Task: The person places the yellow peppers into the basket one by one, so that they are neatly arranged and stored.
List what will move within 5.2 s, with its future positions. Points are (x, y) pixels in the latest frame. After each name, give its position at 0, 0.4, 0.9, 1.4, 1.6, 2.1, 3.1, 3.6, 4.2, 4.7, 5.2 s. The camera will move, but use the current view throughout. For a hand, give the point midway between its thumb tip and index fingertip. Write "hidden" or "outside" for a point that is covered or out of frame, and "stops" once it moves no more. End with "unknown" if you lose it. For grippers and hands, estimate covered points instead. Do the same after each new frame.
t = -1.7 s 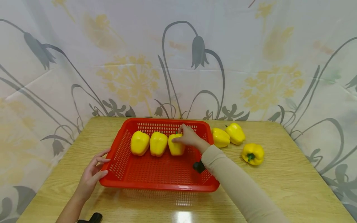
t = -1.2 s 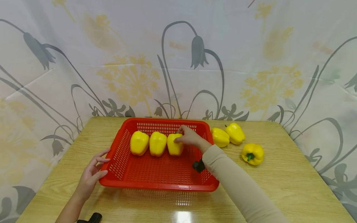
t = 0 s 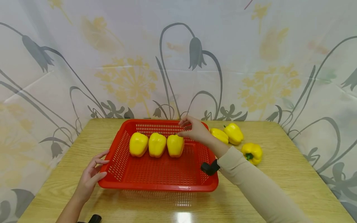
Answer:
right hand: (180, 130) (186, 131) (199, 133) (211, 137) (217, 138) (230, 143) (253, 150) (259, 152) (251, 154) (248, 154) (247, 153)

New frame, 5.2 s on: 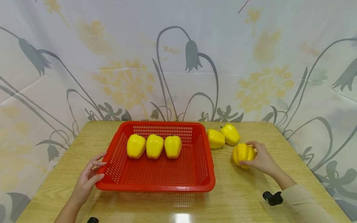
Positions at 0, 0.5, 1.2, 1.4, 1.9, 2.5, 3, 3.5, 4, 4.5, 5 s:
yellow bell pepper: (244, 155) (241, 149) (226, 138) (219, 136) (201, 134) (179, 135) (164, 138) (151, 146) (141, 160) (138, 173) (131, 168)
right hand: (243, 153) (241, 145) (226, 136) (220, 134) (202, 131) (180, 131) (165, 136) (151, 144) (141, 158) (146, 168) (141, 161)

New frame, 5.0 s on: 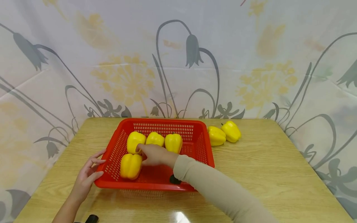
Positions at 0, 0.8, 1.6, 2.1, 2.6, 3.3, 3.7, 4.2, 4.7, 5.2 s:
yellow bell pepper: (216, 136) (216, 136) (216, 136) (216, 136) (216, 136) (216, 137) (217, 140) (218, 149) (219, 147) (220, 139)
right hand: (141, 158) (154, 142) (184, 140) (197, 140) (209, 137) (216, 132) (217, 134) (219, 142) (223, 142) (225, 135)

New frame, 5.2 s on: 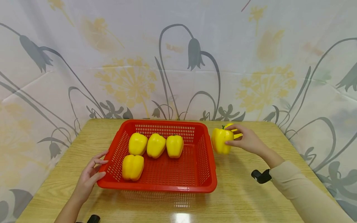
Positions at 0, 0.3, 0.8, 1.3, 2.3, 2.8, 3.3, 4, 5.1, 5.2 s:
yellow bell pepper: (222, 141) (221, 139) (214, 138) (195, 139) (164, 153) (157, 166) (153, 169) stops
right hand: (226, 137) (226, 135) (219, 134) (200, 135) (168, 147) (165, 161) (162, 161) (165, 155) (196, 144) (199, 143)

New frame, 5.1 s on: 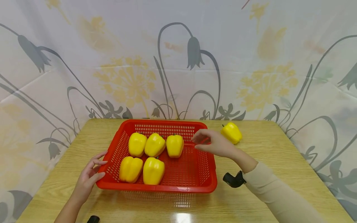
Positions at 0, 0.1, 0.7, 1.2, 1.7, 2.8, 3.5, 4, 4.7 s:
yellow bell pepper: (232, 133) (232, 133) (232, 133) (232, 133) (230, 132) (230, 150) (224, 143) (214, 144) (190, 146)
right hand: (196, 144) (199, 143) (219, 143) (232, 136) (234, 131) (232, 142) (228, 136) (217, 137) (192, 140)

